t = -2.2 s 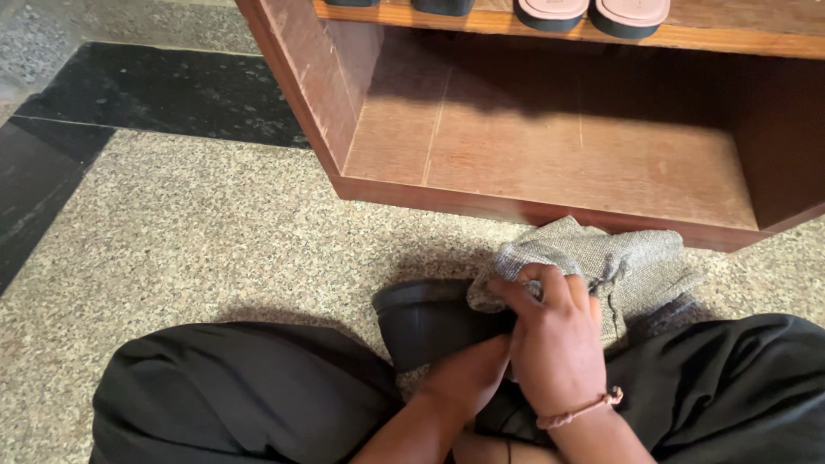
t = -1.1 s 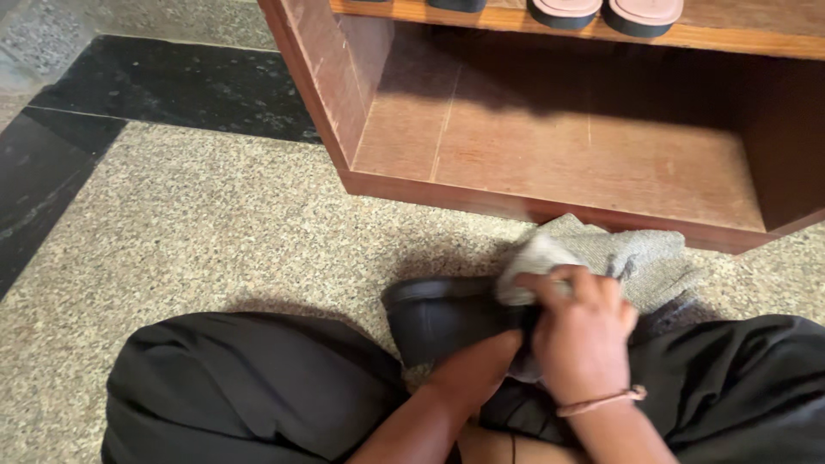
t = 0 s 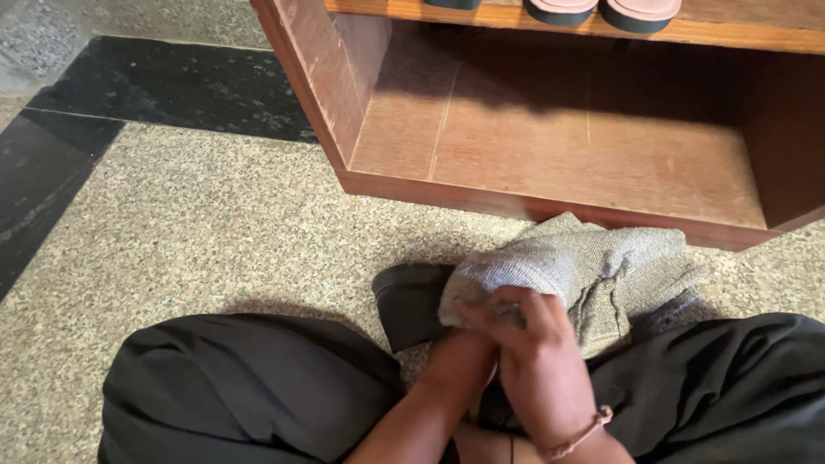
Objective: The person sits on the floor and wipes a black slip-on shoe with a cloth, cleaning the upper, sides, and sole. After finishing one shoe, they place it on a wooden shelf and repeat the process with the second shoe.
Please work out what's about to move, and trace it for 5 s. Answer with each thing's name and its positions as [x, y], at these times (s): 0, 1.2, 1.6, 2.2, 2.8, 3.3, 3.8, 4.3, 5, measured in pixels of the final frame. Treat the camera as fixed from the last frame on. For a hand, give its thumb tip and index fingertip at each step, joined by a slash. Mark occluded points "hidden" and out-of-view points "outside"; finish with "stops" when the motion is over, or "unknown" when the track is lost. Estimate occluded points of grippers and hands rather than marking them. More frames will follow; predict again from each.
black slip-on shoe: [428, 303] [448, 294] [456, 293] [455, 288] [447, 289] [446, 290] [428, 292] [437, 272] [455, 279]
grey woven cloth: [583, 277] [601, 270] [593, 270] [595, 271] [601, 272] [600, 275] [595, 277] [584, 274] [593, 275]
left hand: [491, 354]/[501, 339] [507, 322]/[503, 315] [509, 323]/[502, 316] [505, 318]/[494, 317] [500, 313]/[501, 305] [497, 311]/[501, 307] [458, 267]/[478, 279] [414, 250]/[468, 254] [447, 257]/[461, 267]
right hand: [511, 338]/[465, 304] [556, 322]/[520, 287] [589, 312]/[561, 275] [568, 306]/[550, 264] [532, 312]/[519, 280] [525, 315]/[512, 275] [509, 329]/[494, 290] [501, 334]/[484, 289] [518, 308]/[514, 280]

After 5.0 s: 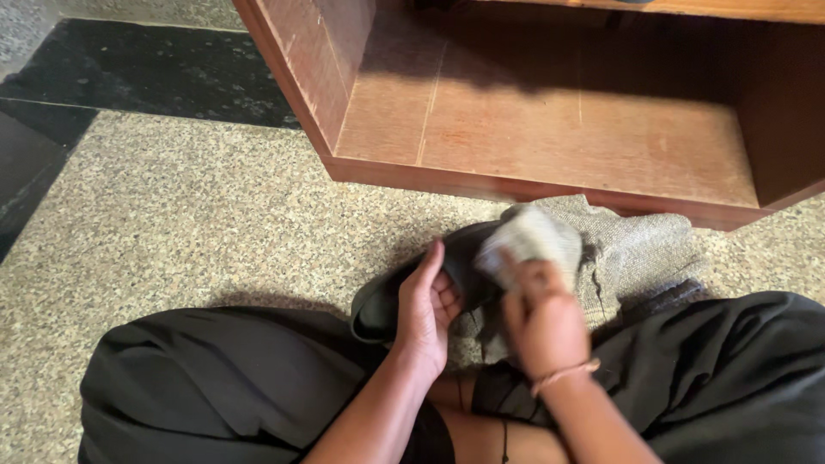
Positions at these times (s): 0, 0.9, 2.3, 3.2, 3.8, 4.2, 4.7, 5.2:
black slip-on shoe: [446, 268] [458, 265] [438, 287] [446, 266] [448, 264] [455, 271] [465, 272] [488, 299]
grey woven cloth: [586, 260] [600, 259] [586, 262] [585, 262] [582, 263] [597, 269] [659, 253] [616, 273]
left hand: [438, 245]/[453, 255] [455, 266]/[460, 256] [480, 285]/[490, 293] [449, 265]/[464, 278] [447, 265]/[460, 282] [472, 272]/[474, 285] [436, 330]/[450, 320] [478, 314]/[477, 307]
right hand: [511, 296]/[507, 267] [526, 289]/[521, 251] [505, 298]/[498, 262] [500, 312]/[491, 283] [497, 314]/[492, 277] [523, 263]/[528, 234] [742, 249]/[727, 262] [641, 270]/[644, 263]

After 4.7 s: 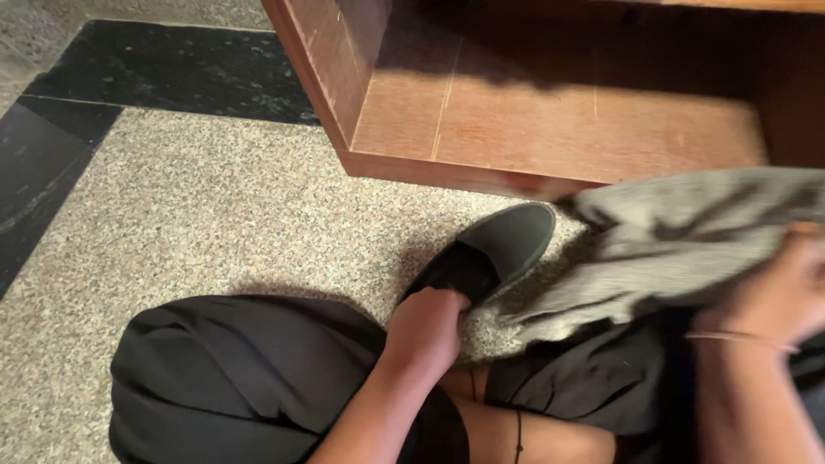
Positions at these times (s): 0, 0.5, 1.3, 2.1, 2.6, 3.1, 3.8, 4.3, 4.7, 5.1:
black slip-on shoe: [480, 262] [504, 288] [497, 295] [543, 283] [528, 293] [462, 262] [473, 249] [501, 248] [508, 247] [501, 245]
grey woven cloth: [677, 245] [634, 263] [631, 251] [662, 239] [663, 239] [612, 238] [595, 243] [597, 259] [591, 254] [587, 264]
left hand: [450, 319]/[465, 309] [493, 303]/[492, 296] [481, 282]/[483, 276] [482, 259]/[496, 252] [534, 329]/[534, 309] [396, 253]/[425, 249] [431, 243]/[448, 252] [470, 244]/[478, 272] stops
right hand: [763, 241]/[748, 255] [660, 259]/[663, 252] [585, 276]/[585, 258] [604, 271]/[605, 241] [601, 255]/[613, 230] [553, 275]/[575, 233] [551, 278]/[561, 245] [562, 299]/[573, 270] [583, 257]/[599, 233] [557, 298]/[568, 269]

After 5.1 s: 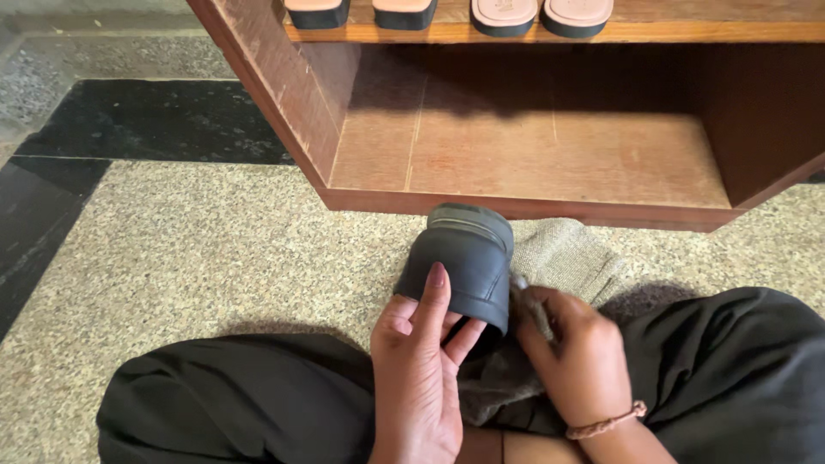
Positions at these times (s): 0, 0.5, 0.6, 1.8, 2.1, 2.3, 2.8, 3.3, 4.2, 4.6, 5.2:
black slip-on shoe: [458, 273] [464, 274] [465, 274] [497, 278] [505, 274] [500, 275] [521, 299] [419, 322] [385, 333] [356, 336] [378, 325]
grey woven cloth: [548, 284] [556, 281] [557, 281] [573, 287] [569, 294] [574, 300] [602, 296] [531, 297] [518, 283] [481, 292] [495, 292]
left hand: [435, 276]/[438, 306] [435, 274]/[439, 310] [437, 274]/[440, 310] [483, 287]/[491, 293] [502, 295]/[506, 285] [487, 291]/[488, 293] [517, 316]/[518, 300] [354, 302]/[373, 316] [307, 313]/[338, 317] [314, 316]/[336, 330] [293, 293]/[325, 295]
right hand: [524, 317]/[532, 289] [528, 325]/[535, 293] [531, 315]/[540, 284] [554, 347]/[571, 328] [549, 353]/[563, 322] [548, 371]/[566, 341] [603, 285]/[623, 259] [520, 342]/[524, 319] [485, 369]/[464, 320] [452, 395]/[422, 332] [493, 397]/[461, 345]

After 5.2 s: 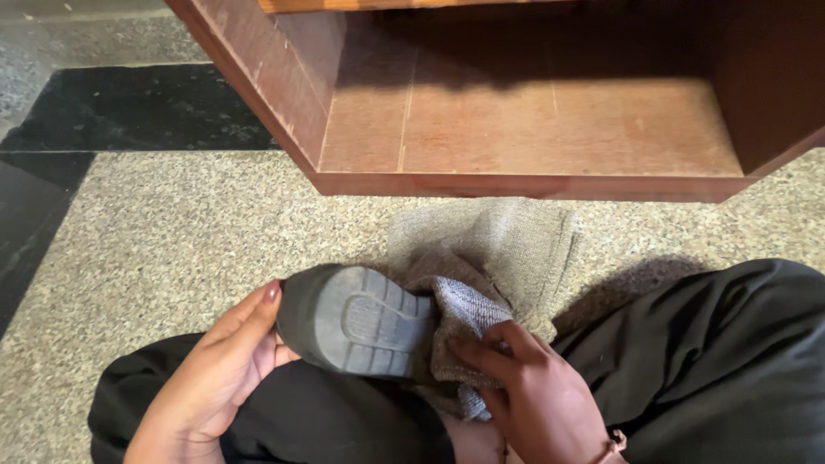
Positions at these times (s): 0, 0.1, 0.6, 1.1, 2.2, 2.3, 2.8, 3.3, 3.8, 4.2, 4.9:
black slip-on shoe: [363, 324] [358, 322] [356, 319] [359, 314] [366, 288] [367, 288] [363, 280] [341, 266] [338, 264] [342, 266] [348, 275]
grey woven cloth: [483, 284] [482, 286] [479, 288] [476, 281] [577, 254] [555, 236] [541, 262] [479, 250] [463, 275] [468, 275] [473, 273]
left hand: [271, 296]/[306, 295] [265, 290]/[304, 286] [263, 282]/[302, 277] [267, 274]/[310, 282] [260, 268]/[296, 282] [262, 267]/[297, 281] [258, 264]/[292, 279] [261, 261]/[295, 270] [264, 261]/[300, 274] [266, 261]/[303, 272] [262, 262]/[295, 271]
right hand: [485, 392]/[450, 340] [482, 397]/[448, 343] [468, 400]/[446, 351] [482, 328]/[486, 289] [645, 237]/[648, 225] [563, 270]/[561, 252] [489, 349]/[473, 326] [412, 316]/[391, 289] [391, 352]/[366, 329] [416, 362]/[390, 333] [433, 328]/[415, 295]

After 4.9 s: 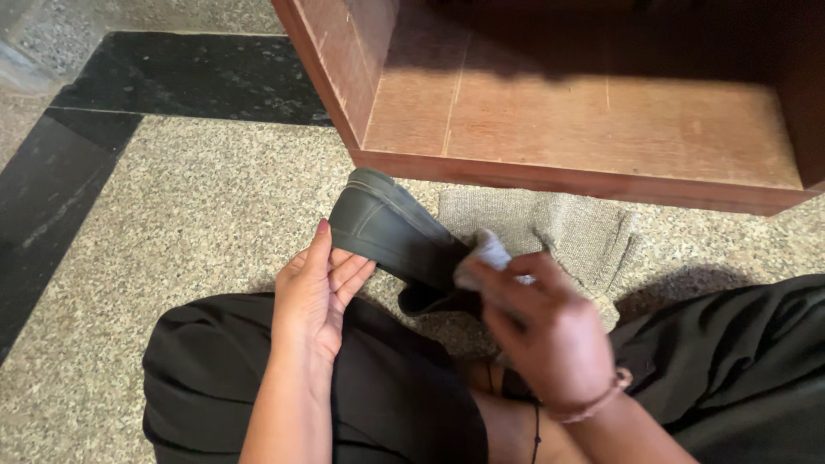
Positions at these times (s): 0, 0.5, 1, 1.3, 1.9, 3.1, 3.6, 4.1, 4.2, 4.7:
black slip-on shoe: [402, 245] [409, 247] [411, 247] [426, 255] [522, 334] [468, 297] [477, 301] [475, 301] [473, 299] [449, 299]
grey woven cloth: [539, 251] [544, 258] [552, 262] [551, 271] [639, 256] [568, 250] [567, 256] [563, 261] [561, 262] [556, 264]
left hand: [322, 223]/[351, 236] [320, 225]/[342, 237] [318, 226]/[340, 238] [337, 218]/[362, 234] [487, 314]/[487, 308] [447, 344]/[417, 332] [469, 358]/[436, 341] [472, 357]/[437, 339] [467, 351]/[436, 335] [445, 332]/[422, 329]
right hand: [491, 303]/[478, 268] [505, 334]/[489, 305] [523, 337]/[514, 312] [598, 277]/[603, 263] [767, 234]/[782, 215] [538, 277]/[545, 255] [572, 265]/[565, 259] [549, 304]/[542, 298] [587, 282]/[575, 289] [573, 293]/[570, 280]

